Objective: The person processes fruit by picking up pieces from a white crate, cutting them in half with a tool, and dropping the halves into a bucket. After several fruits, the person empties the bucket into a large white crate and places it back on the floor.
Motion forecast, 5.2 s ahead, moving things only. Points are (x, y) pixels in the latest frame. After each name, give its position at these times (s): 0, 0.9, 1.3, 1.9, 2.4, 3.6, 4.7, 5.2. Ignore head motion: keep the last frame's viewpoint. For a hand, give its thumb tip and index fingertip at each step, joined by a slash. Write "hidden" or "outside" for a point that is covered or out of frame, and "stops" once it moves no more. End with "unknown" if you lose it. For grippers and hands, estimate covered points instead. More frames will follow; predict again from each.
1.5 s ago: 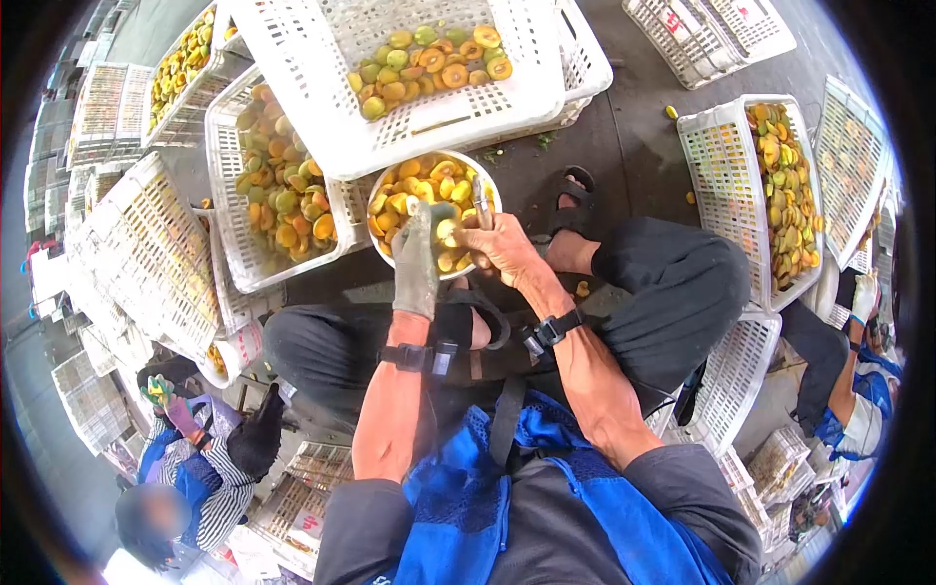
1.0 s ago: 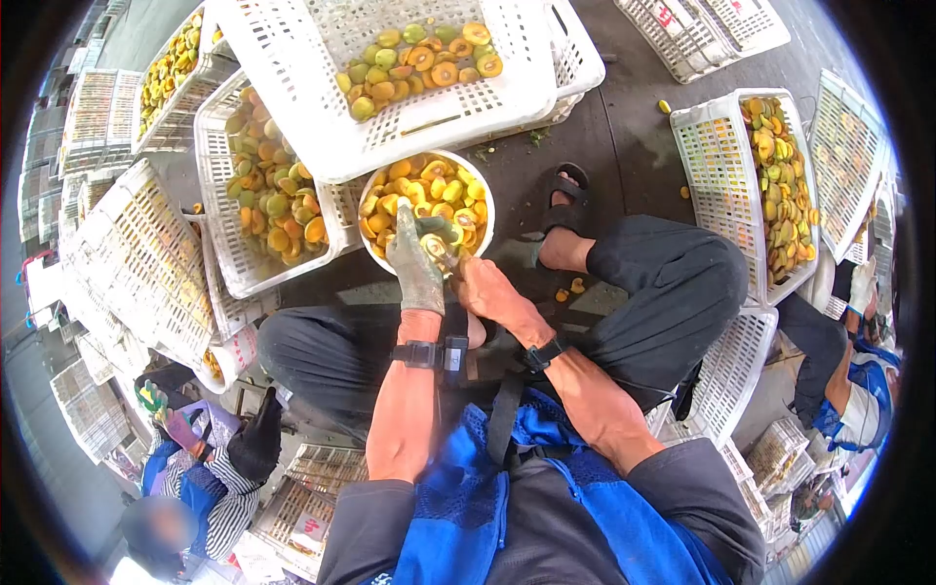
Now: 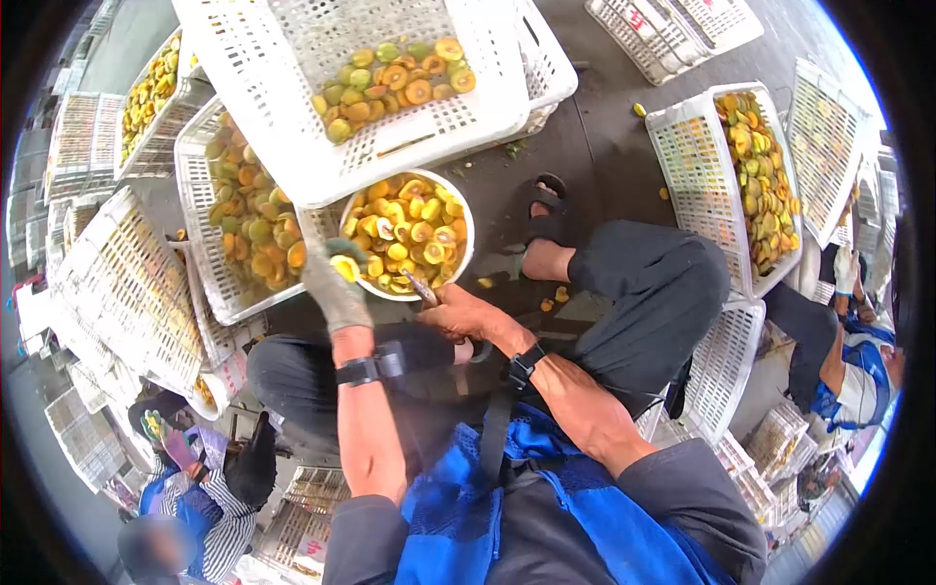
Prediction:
metal pitting knife: (423, 290) (487, 220) (494, 215) (476, 205) (488, 207) (479, 211) (448, 224) (454, 226)
left hand: (309, 235)/(344, 241) (125, 307)/(135, 293) (240, 352)/(240, 349) (335, 308)/(331, 305) (359, 347)/(356, 343) (357, 359)/(350, 354) (393, 268)/(379, 249) (364, 252)/(360, 241)
right hand: (419, 318)/(433, 319) (470, 241)/(481, 253) (476, 238)/(485, 250) (461, 227)/(468, 240) (471, 227)/(477, 236) (459, 231)/(466, 235) (433, 242)/(443, 239) (442, 242)/(451, 235)

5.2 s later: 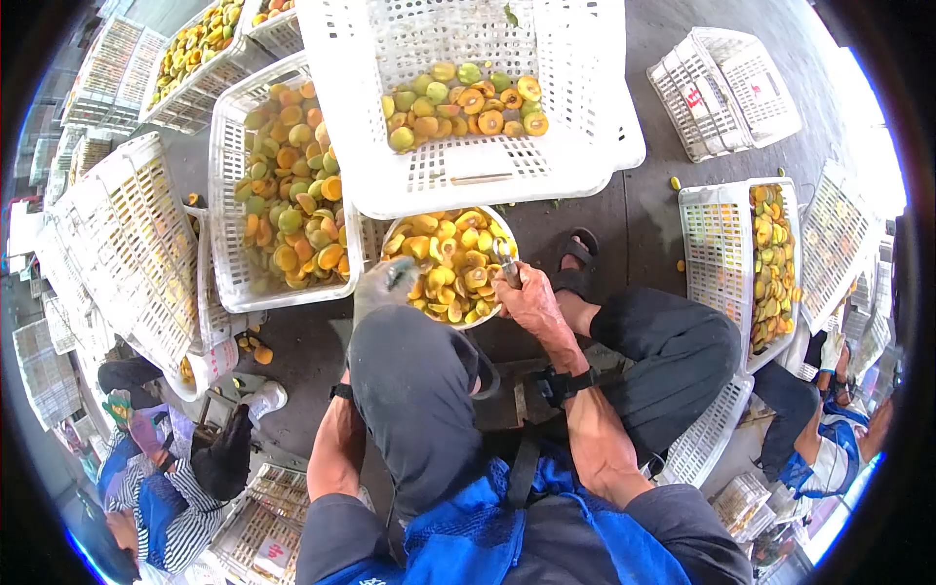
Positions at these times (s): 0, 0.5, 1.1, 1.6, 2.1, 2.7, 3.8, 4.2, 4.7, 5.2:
metal pitting knife: (509, 268) (524, 205) (546, 72) (519, 67) hidden hidden (460, 80) (481, 82) (492, 90) (491, 196)
handful of peach halves: (478, 111) (478, 111) (478, 111) (478, 111) (471, 107) (464, 116) (458, 118) (465, 118) (463, 127) (442, 209)
left hand: (413, 274)/(408, 261) (321, 198)/(331, 182) (408, 85)/(398, 88) (424, 93)/(394, 98) (430, 99)/(406, 109) (430, 98)/(407, 110) (436, 89)/(427, 95) (443, 94)/(444, 100) (442, 102)/(452, 114) (408, 198)/(409, 186)
right hand: (496, 281)/(501, 275) (504, 230)/(510, 236) (527, 82)/(530, 91) (507, 75)/(522, 89) (504, 73)/(521, 80) (506, 115)/(489, 90) (453, 96)/(455, 99) (465, 95)/(466, 107) (468, 99)/(461, 111) (457, 207)/(450, 202)

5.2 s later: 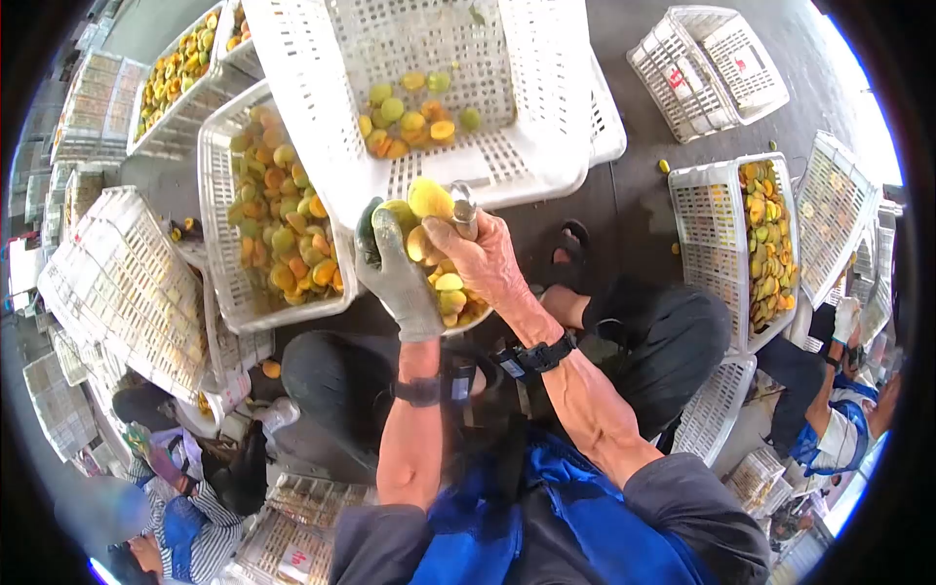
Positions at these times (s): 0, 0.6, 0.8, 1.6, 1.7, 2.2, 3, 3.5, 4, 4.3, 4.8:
metal pitting knife: (464, 209) (454, 255) (457, 246) (469, 278) (467, 276) (470, 290) (447, 320) (446, 312) (455, 308) (460, 310) (453, 303)
handful of peach halves: (420, 224) (439, 277) (447, 280) hidden hidden hidden hidden hidden hidden hidden hidden
yellow-green peach half: hidden hidden hidden (439, 275) (449, 279) (449, 302) (429, 310) (428, 301) (441, 297) (438, 293) (439, 283)
left hand: (384, 219)/(386, 206) (431, 264)/(413, 256) (435, 268)/(411, 257) (450, 287)/(423, 257) (455, 296)/(438, 261) (412, 273)/(444, 261) (395, 284)/(421, 280) (394, 276)/(414, 276) (417, 262)/(441, 259) (412, 263)/(432, 256) (415, 258)/(439, 261)
right hand: (430, 225)/(425, 218) (454, 269)/(470, 265) (456, 262)/(473, 256) (454, 293)/(465, 292) (455, 296)/(465, 291) (463, 307)/(464, 307) (469, 338)/(470, 325) (457, 340)/(458, 322) (478, 326)/(478, 314) (476, 327)/(477, 314) (458, 323)/(462, 313)

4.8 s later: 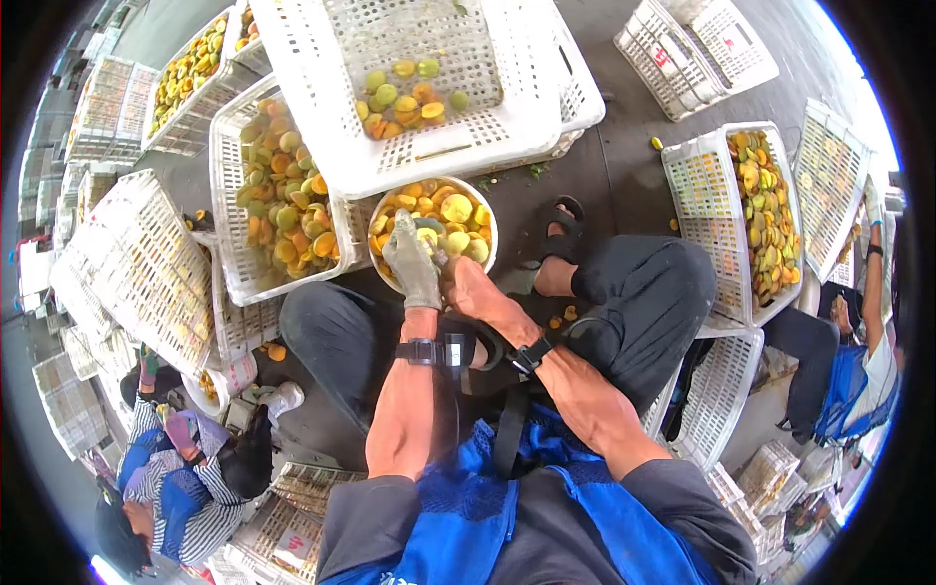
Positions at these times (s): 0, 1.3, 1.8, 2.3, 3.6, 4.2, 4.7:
metal pitting knife: (440, 262) (425, 271) (460, 243) (473, 245) (439, 251) (430, 267) (425, 272)
left hand: (402, 216)/(425, 220) (400, 214)/(416, 224) (307, 202)/(318, 211) (421, 269)/(414, 242) (389, 225)/(411, 216) (394, 224)/(418, 235) (378, 224)/(423, 235)
right hand: (446, 282)/(450, 272) (432, 308)/(431, 310) (449, 272)/(458, 274) (465, 266)/(474, 273) (443, 274)/(453, 272) (434, 290)/(430, 277) (431, 298)/(432, 293)

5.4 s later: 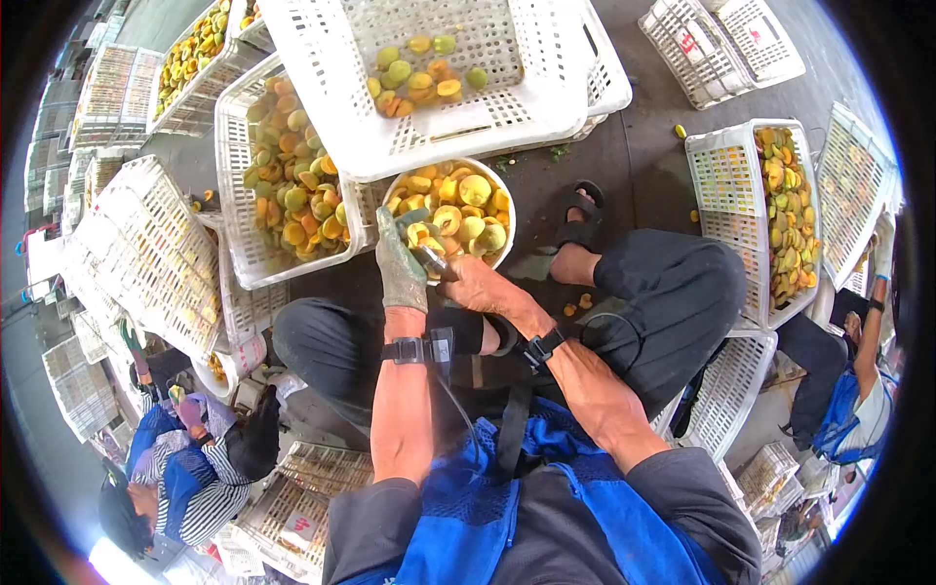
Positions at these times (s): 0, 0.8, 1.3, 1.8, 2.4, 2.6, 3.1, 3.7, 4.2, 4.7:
metal pitting knife: (436, 263) (421, 223) (425, 229) (426, 232) (430, 233) (433, 232) (436, 227) (454, 235) (455, 216) (479, 199)
left hand: (379, 211)/(418, 211) (398, 210)/(398, 200) (403, 212)/(398, 200) (412, 214)/(402, 196) (419, 215)/(405, 200) (419, 218)/(409, 203) (433, 222)/(414, 204) (399, 215)/(394, 210) (426, 218)/(436, 202) (413, 201)/(406, 188)
right hand: (441, 285)/(432, 270) (439, 247)/(442, 239) (444, 243)/(445, 238) (443, 238)/(445, 232) (450, 237)/(450, 223) (452, 234)/(452, 223) (454, 231)/(455, 224) (465, 242)/(470, 230) (473, 225)/(475, 227) (482, 213)/(495, 207)

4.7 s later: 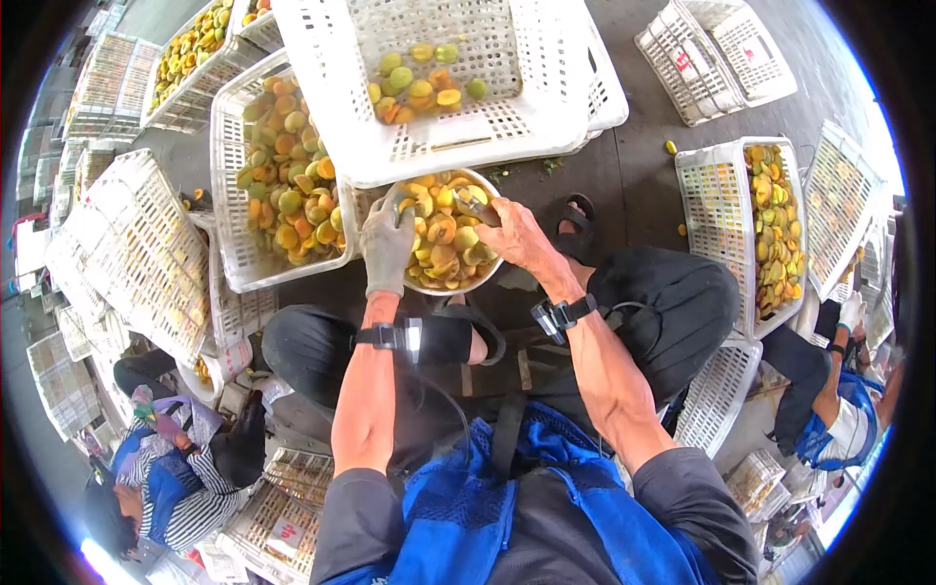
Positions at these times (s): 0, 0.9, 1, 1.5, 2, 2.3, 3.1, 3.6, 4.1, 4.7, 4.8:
metal pitting knife: (478, 209) (497, 212) (482, 216) (448, 249) (448, 251) (468, 233) (504, 223) (503, 213) (462, 247) (452, 267) (449, 268)
pale yellow peach half: hidden (458, 192) (453, 197) (437, 224) (404, 221) (340, 203) hidden hidden hidden hidden hidden
orange-yellow peach half: hidden hidden hidden hidden hidden hidden (441, 228) (441, 230) (442, 234) (442, 247) (442, 246)
left hand: (413, 209)/(405, 195) (448, 189)/(453, 176) (450, 194)/(449, 178) (410, 195)/(434, 200) (377, 191)/(396, 193) (319, 182)/(334, 184) (447, 230)/(438, 221) (439, 217)/(454, 213) (414, 198)/(444, 204) (424, 208)/(446, 225) (427, 206)/(445, 224)
right hand: (481, 223)/(493, 218) (490, 231)/(506, 236) (485, 240)/(495, 236) (447, 270)/(456, 260) (450, 273)/(461, 281) (458, 258)/(473, 270) (488, 246)/(497, 260) (475, 246)/(474, 249) (473, 271)/(481, 267) (448, 306)/(451, 309) (445, 306)/(450, 308)

